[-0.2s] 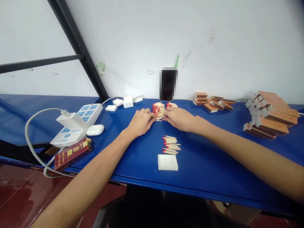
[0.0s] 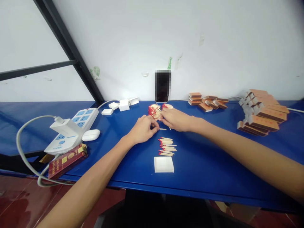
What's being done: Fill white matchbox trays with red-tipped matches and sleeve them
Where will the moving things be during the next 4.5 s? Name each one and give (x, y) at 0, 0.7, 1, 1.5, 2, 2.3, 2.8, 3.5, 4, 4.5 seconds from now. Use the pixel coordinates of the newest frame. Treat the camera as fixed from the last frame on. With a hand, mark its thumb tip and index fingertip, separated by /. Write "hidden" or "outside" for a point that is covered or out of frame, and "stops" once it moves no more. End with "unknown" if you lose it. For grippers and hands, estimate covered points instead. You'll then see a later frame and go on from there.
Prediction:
left hand: (158, 127)/(158, 130) (161, 126)/(167, 126) (160, 127)/(165, 127) (162, 128)/(166, 127) (155, 125)/(155, 127) (155, 124)/(155, 126) (160, 125)/(159, 127) (157, 122)/(157, 126) (148, 120)/(148, 120) (149, 120)/(149, 121)
right hand: (161, 119)/(163, 120) (172, 119)/(173, 121) (174, 120)/(172, 122) (174, 126)/(174, 129) (169, 131)/(167, 133) (181, 130)/(188, 130) (178, 129)/(179, 130) (171, 125)/(171, 128) (171, 123)/(172, 125) (170, 122)/(178, 123)

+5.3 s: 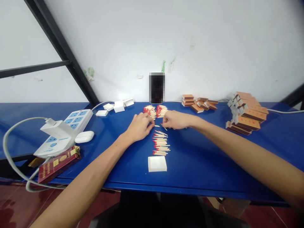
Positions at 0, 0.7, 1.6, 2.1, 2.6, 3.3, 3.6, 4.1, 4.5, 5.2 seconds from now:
left hand: (153, 124)/(153, 127) (148, 120)/(149, 121) (144, 122)/(144, 122) (156, 128)/(156, 128) (144, 120)/(144, 120) (147, 122)/(147, 123) (155, 126)/(155, 128) (152, 120)/(153, 124) (150, 121)/(150, 126) (147, 121)/(148, 120)
right hand: (165, 125)/(169, 128) (174, 120)/(173, 120) (165, 128)/(169, 132) (167, 124)/(165, 128) (160, 128)/(160, 132) (158, 122)/(155, 123) (164, 119)/(161, 121) (164, 118)/(163, 121) (162, 125)/(163, 127) (154, 121)/(155, 122)

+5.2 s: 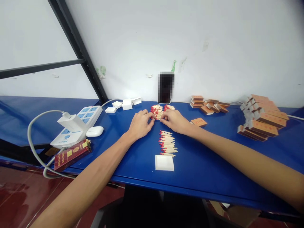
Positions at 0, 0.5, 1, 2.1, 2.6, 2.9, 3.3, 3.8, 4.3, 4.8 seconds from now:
white matchbox tray: (164, 163) (164, 163) (164, 163) (164, 163) (164, 163) (164, 163) (163, 169) (156, 168) (153, 153) (154, 149)
bunch of red-tipped matches: (168, 143) (168, 143) (168, 143) (168, 143) (168, 143) (168, 143) (166, 146) (165, 145) (162, 141) (154, 146)
left hand: (154, 119)/(155, 119) (157, 122)/(160, 120) (156, 121)/(158, 118) (160, 127)/(163, 125) (159, 125)/(162, 123) (157, 128)/(162, 129) (167, 182)/(163, 165) (160, 177)/(156, 164) (158, 161)/(152, 151) (162, 155)/(149, 150)
right hand: (161, 120)/(162, 122) (163, 120)/(165, 124) (169, 125)/(167, 123) (168, 127)/(169, 129) (170, 130)/(170, 133) (164, 136)/(169, 135) (168, 160)/(167, 141) (166, 159)/(166, 143) (168, 144)/(169, 144) (158, 150)/(162, 150)

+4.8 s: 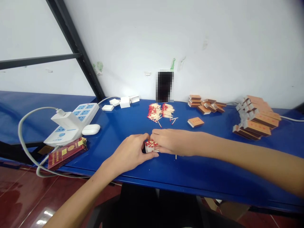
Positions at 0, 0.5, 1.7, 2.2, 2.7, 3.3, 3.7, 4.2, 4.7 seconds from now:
bunch of red-tipped matches: (152, 144) (153, 147) (156, 148) (153, 149) (152, 149) (154, 150) stops
left hand: (159, 154)/(147, 149) (160, 153)/(153, 152) (154, 155)/(158, 148) (152, 149)/(155, 144) (149, 151)/(153, 140) (148, 151)/(153, 149) (153, 153)/(153, 148) (152, 152)/(154, 150) (152, 153)/(154, 147)
right hand: (156, 149)/(160, 149) (154, 151)/(155, 148) (171, 142)/(170, 144) (173, 143)/(168, 146) (166, 144)/(161, 149) (154, 146)/(155, 148) (156, 149)/(154, 143) (160, 150)/(156, 151) (168, 152)/(160, 154)

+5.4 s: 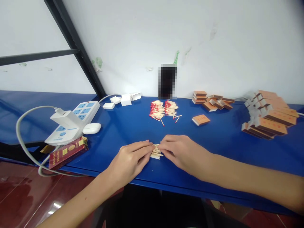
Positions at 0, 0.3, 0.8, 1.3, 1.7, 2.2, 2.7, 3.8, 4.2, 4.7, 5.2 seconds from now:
white matchbox tray: (155, 154) (154, 154) (156, 153) (156, 155) (156, 155) (154, 153) (157, 154) (165, 157) stops
bunch of red-tipped matches: (156, 151) (155, 151) (157, 151) (157, 153) (156, 154) (156, 151) (158, 152) (165, 155) stops
left hand: (150, 154)/(157, 149) (150, 152)/(157, 145) (151, 149)/(158, 149) (152, 150)/(159, 148) (150, 151)/(157, 151) (150, 158)/(157, 154) (155, 159)/(158, 152) (164, 164)/(168, 157) (164, 163)/(168, 154) (161, 162)/(169, 160) (162, 156)/(164, 156)
right hand: (162, 151)/(161, 157) (163, 152)/(159, 159) (162, 151)/(160, 155) (161, 151)/(161, 152) (161, 151)/(160, 155) (168, 142)/(169, 148) (170, 145)/(174, 148) (173, 156)/(173, 158) (171, 160)/(167, 157) (170, 159)/(170, 163) (171, 161)/(166, 157)

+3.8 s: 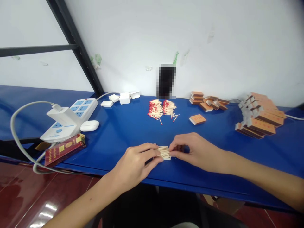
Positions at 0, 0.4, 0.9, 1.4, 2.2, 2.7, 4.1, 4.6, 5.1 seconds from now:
white matchbox tray: (163, 154) (162, 154) (163, 155) (162, 155) (161, 155) (163, 155) (181, 159) (203, 150) hidden
orange matchbox sleeve: (198, 119) (198, 119) (198, 119) (198, 119) (198, 119) (198, 119) (173, 159) (213, 151) (280, 113)
left hand: (162, 160)/(165, 154) (162, 160)/(166, 151) (159, 158)/(167, 157) (160, 153)/(162, 153) (161, 152)/(162, 152) (159, 153)/(160, 155) (167, 167)/(175, 149) (188, 166)/(191, 142) (140, 107)/(138, 100)
right hand: (170, 153)/(170, 155) (169, 157)/(165, 154) (168, 156)/(168, 160) (168, 157)/(164, 154) (169, 160)/(163, 155) (169, 162)/(164, 157) (182, 168)/(172, 155) (232, 156)/(222, 142) (274, 128)/(271, 118)

